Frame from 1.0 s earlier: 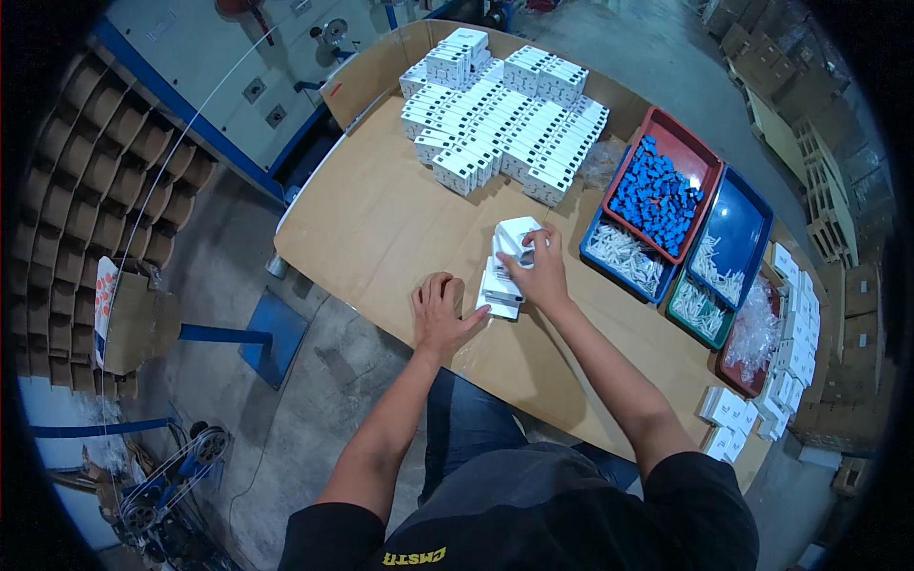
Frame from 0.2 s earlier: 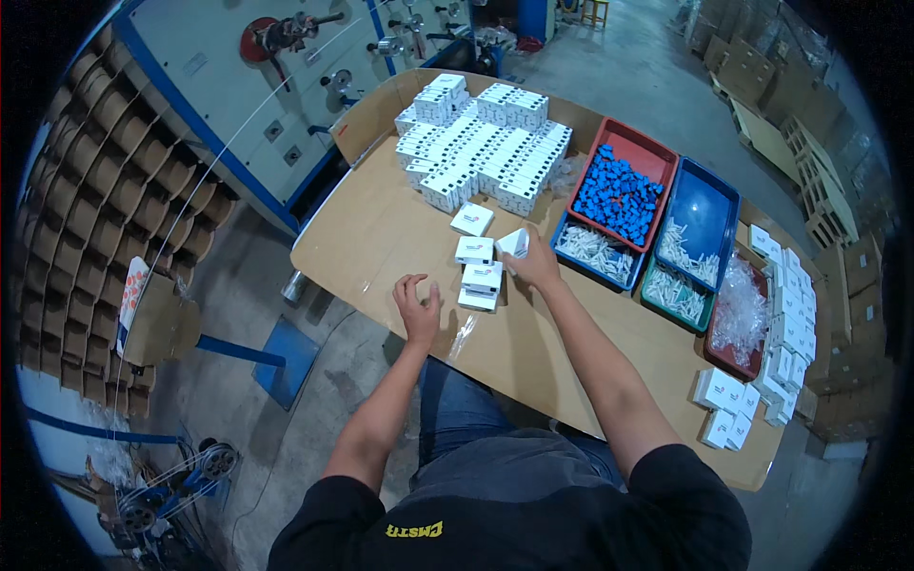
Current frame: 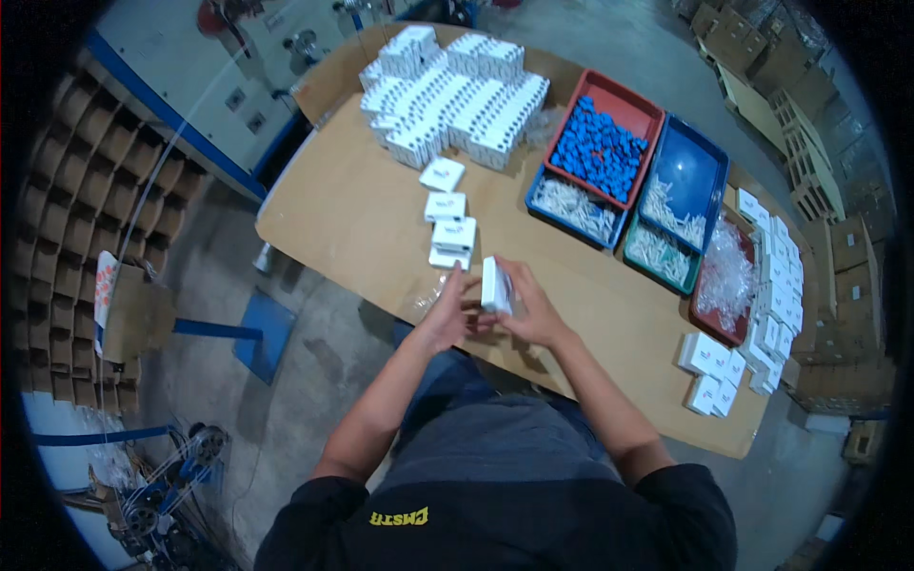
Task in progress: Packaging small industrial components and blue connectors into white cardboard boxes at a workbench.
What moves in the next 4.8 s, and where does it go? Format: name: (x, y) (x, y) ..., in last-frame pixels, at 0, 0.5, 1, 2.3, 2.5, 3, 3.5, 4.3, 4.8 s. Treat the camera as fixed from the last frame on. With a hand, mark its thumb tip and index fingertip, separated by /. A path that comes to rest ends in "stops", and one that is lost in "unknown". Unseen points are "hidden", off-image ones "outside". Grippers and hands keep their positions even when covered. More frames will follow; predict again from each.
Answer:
white box lid with logo: (501, 287) (551, 342) (594, 320) (582, 323) (582, 323) (569, 336) (547, 342) stops
white box base with components: (490, 285) (545, 342) (536, 337) (511, 316) (505, 313) (514, 326) (534, 340) stops
small clear bag of white parts: hidden hidden hidden (517, 308) (524, 307) (543, 284) stops
left hand: (460, 267)/(484, 283) (541, 313)/(564, 327) (523, 312)/(549, 312) (499, 290)/(521, 285) (484, 289)/(504, 284) (495, 292)/(522, 299) (531, 306)/(556, 320) (529, 304)/(555, 314) (539, 354)/(549, 342)
right hand: (494, 308)/(501, 255) (533, 361)/(555, 316) (583, 320)/(604, 301) (518, 317)/(522, 316) (531, 313)/(535, 313) (553, 350)/(570, 314) (533, 370)/(543, 326) (535, 369)/(542, 326) (535, 377)/(551, 323)

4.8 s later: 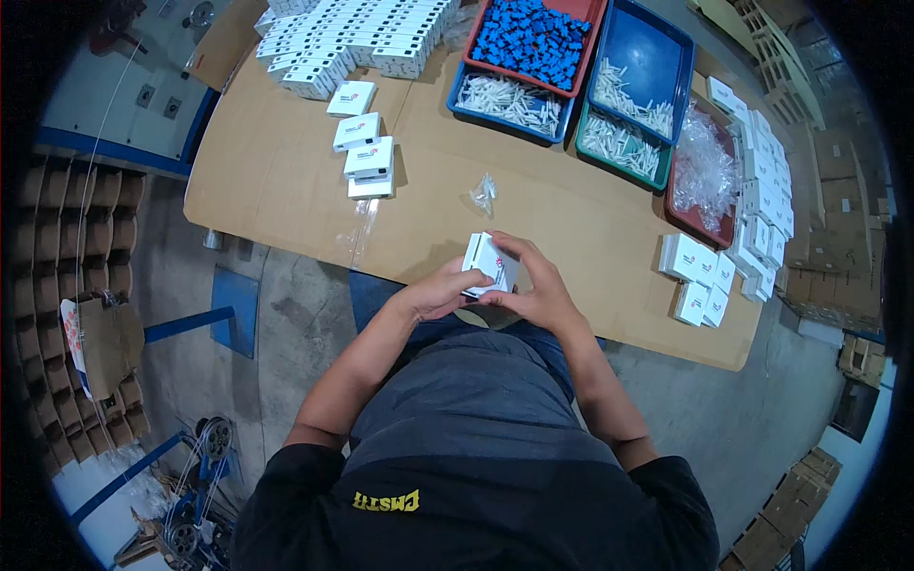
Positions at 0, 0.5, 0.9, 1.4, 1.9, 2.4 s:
white box lid with logo: (493, 267) (496, 259) (489, 257) (501, 271) (515, 271) (518, 254)
white box base with components: (480, 263) (475, 254) (477, 256) (491, 268) (506, 269) (516, 248)
left hand: (488, 275)/(501, 259) (466, 224)/(501, 233) (464, 222)/(499, 232) (497, 283)/(510, 280) (509, 278)/(516, 268) (506, 243)/(512, 238)
right hand: (485, 305)/(494, 239) (480, 299)/(490, 239) (477, 295)/(482, 237) (504, 241)/(498, 232) (528, 219)/(524, 217) (529, 274)/(541, 253)

